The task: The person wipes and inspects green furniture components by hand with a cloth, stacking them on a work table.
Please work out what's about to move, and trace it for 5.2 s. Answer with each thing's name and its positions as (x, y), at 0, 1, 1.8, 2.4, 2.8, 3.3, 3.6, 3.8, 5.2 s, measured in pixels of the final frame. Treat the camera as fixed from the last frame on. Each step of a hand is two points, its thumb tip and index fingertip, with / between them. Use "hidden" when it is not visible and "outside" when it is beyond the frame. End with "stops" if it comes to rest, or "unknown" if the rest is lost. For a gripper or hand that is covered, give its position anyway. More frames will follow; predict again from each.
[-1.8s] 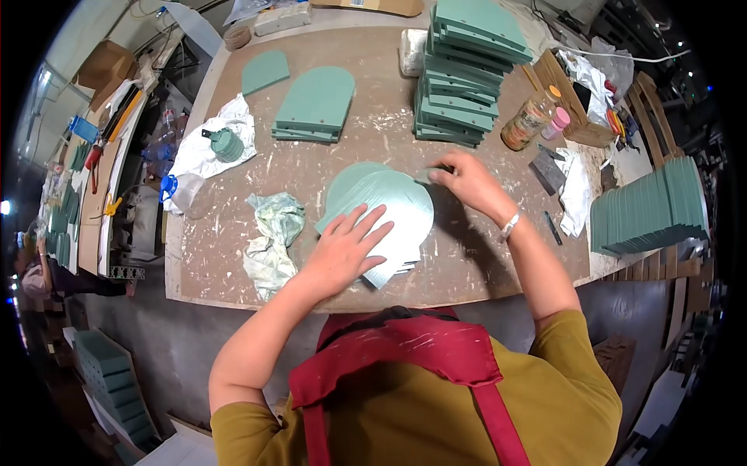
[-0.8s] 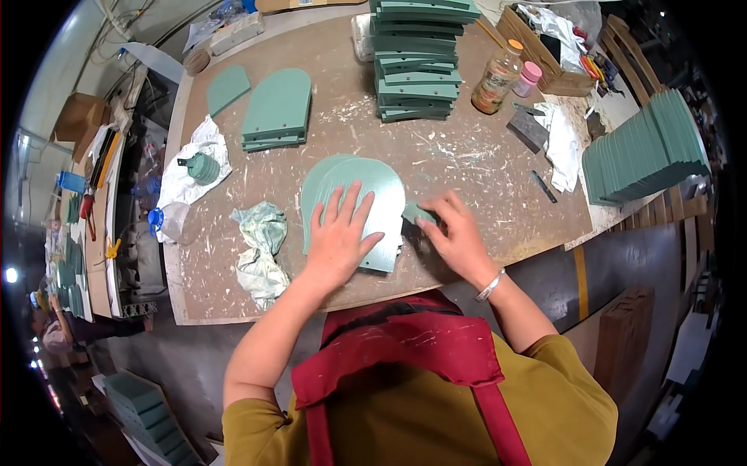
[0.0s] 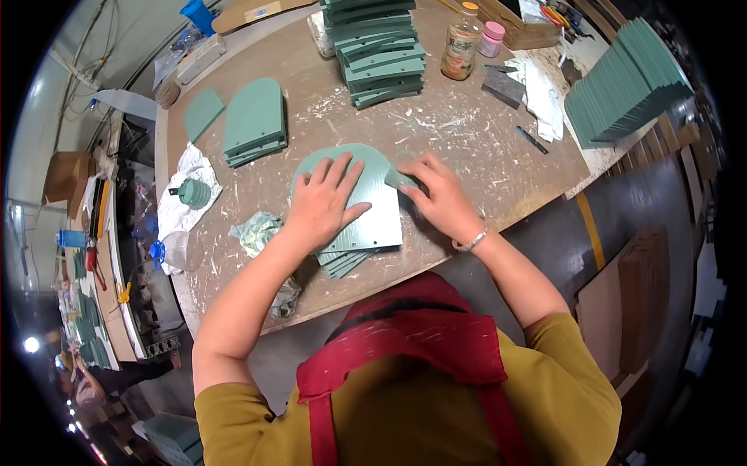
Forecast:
green arched panel: (356, 200) (358, 200) (363, 200) (376, 200) (367, 204) (372, 202) (356, 205) stops
small green sanding pad: (399, 181) (410, 177) (420, 249) (355, 265) (401, 255) (369, 256) (479, 215) (398, 192) (360, 175)
stained white-green cloth: (264, 245) (264, 245) (264, 245) (264, 245) (264, 245) (264, 245) (264, 245) (264, 245) (293, 259)
left hand: (364, 208)/(359, 165) (366, 204)/(360, 163) (366, 214)/(378, 176) (380, 209)/(382, 170) (336, 204)/(341, 174) (361, 221)/(375, 195) (334, 222)/(341, 191) (281, 277)/(273, 244) (343, 277)/(348, 266)
right hand: (405, 187)/(402, 170) (419, 180)/(406, 163) (417, 260)/(428, 238) (352, 275)/(361, 258) (397, 269)/(408, 246) (371, 268)/(371, 248) (474, 221)/(484, 205) (393, 200)/(396, 182) (357, 173)/(359, 162)

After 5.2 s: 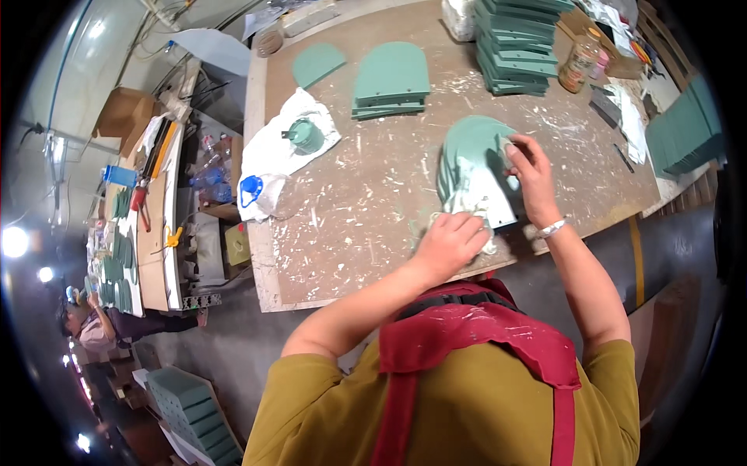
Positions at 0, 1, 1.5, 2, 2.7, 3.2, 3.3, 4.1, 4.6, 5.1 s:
small green sanding pad: (508, 150) (494, 151) (492, 150) (493, 151) (490, 152) (488, 152) (488, 152) (489, 157) (459, 204) (459, 199)
stained white-green cloth: (469, 207) (474, 221) (472, 222) (465, 226) (476, 218) (471, 226) (454, 223) (458, 144) (473, 115) (510, 116)
left hand: (475, 246)/(483, 235) (461, 246)/(471, 226) (458, 251)/(468, 226) (448, 262)/(457, 233) (457, 254)/(473, 231) (454, 253)/(466, 239) (439, 246)/(444, 228) (445, 164)/(444, 143) (456, 125)/(460, 108) (495, 124)/(489, 110)
right hand: (509, 147)/(505, 139) (493, 151)/(495, 142) (492, 152)/(494, 143) (493, 154)/(496, 143) (490, 156)/(494, 145) (489, 156)/(493, 146) (489, 154)/(494, 144) (493, 160)/(496, 143) (458, 215)/(458, 183) (454, 211)/(454, 182)

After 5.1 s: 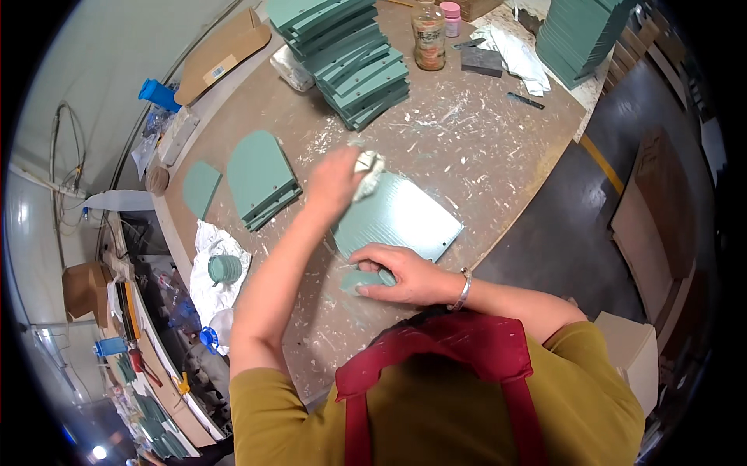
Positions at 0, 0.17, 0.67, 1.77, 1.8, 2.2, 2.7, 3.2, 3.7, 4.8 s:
green arched panel: (397, 224) (397, 224) (397, 224) (397, 224) (397, 224) (397, 224) (397, 224) (340, 233) (376, 226) (390, 232)
small green sanding pad: (363, 280) (361, 280) (356, 285) (350, 288) (349, 289) (451, 225) (462, 207) (467, 166) (416, 174) (316, 246)
stained white-green cloth: (368, 174) (389, 175) (421, 184) (447, 201) (440, 184) (289, 279) (324, 324) stops
left hand: (370, 169)/(358, 158) (389, 179)/(379, 162) (421, 188)/(412, 171) (440, 198)/(444, 181) (437, 173)/(437, 161) (271, 253)/(275, 257) (448, 286)/(419, 238) (307, 261)/(301, 247) (346, 253)/(345, 252) (349, 245)/(342, 237)
right hand: (363, 295)/(352, 265) (361, 297)/(352, 268) (357, 297)/(351, 271) (348, 303)/(345, 276) (347, 304)/(343, 276) (449, 234)/(439, 210) (475, 198)/(458, 195) (482, 153)/(458, 153) (421, 161)/(408, 159) (324, 241)/(311, 245)

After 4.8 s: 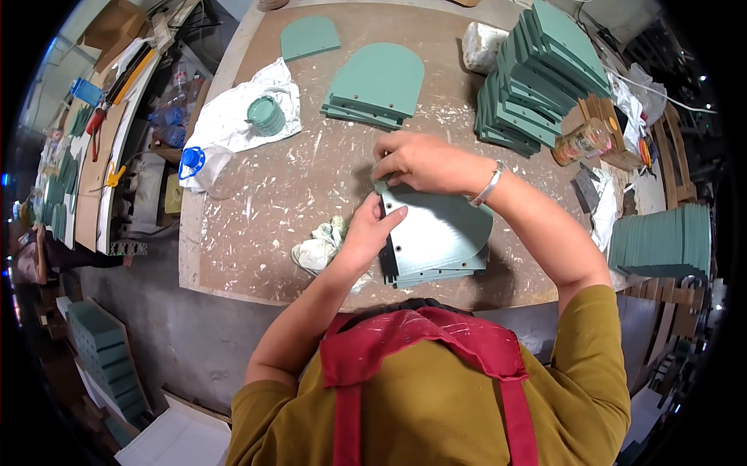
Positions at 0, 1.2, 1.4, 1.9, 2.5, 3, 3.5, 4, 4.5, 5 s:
small green sanding pad: (383, 182) (440, 174) (404, 179) (449, 173) (444, 167) (464, 174) (483, 177) (495, 184) (497, 201) (502, 208)
left hand: (406, 207)/(400, 195) (404, 210)/(398, 203) (396, 210)/(393, 204) (397, 211)/(393, 204) (400, 211)/(396, 203) (423, 228)/(435, 202) (425, 239)/(441, 212) (428, 240)/(449, 214) (421, 240)/(447, 215) (419, 240)/(442, 214)
right hand: (394, 185)/(379, 177) (442, 179)/(447, 176) (405, 184)/(412, 176) (450, 177)/(457, 171) (452, 172)/(460, 166) (463, 176)/(469, 166) (481, 177)/(489, 173) (496, 187)/(500, 179) (500, 207)/(498, 193) (508, 217)/(500, 197)

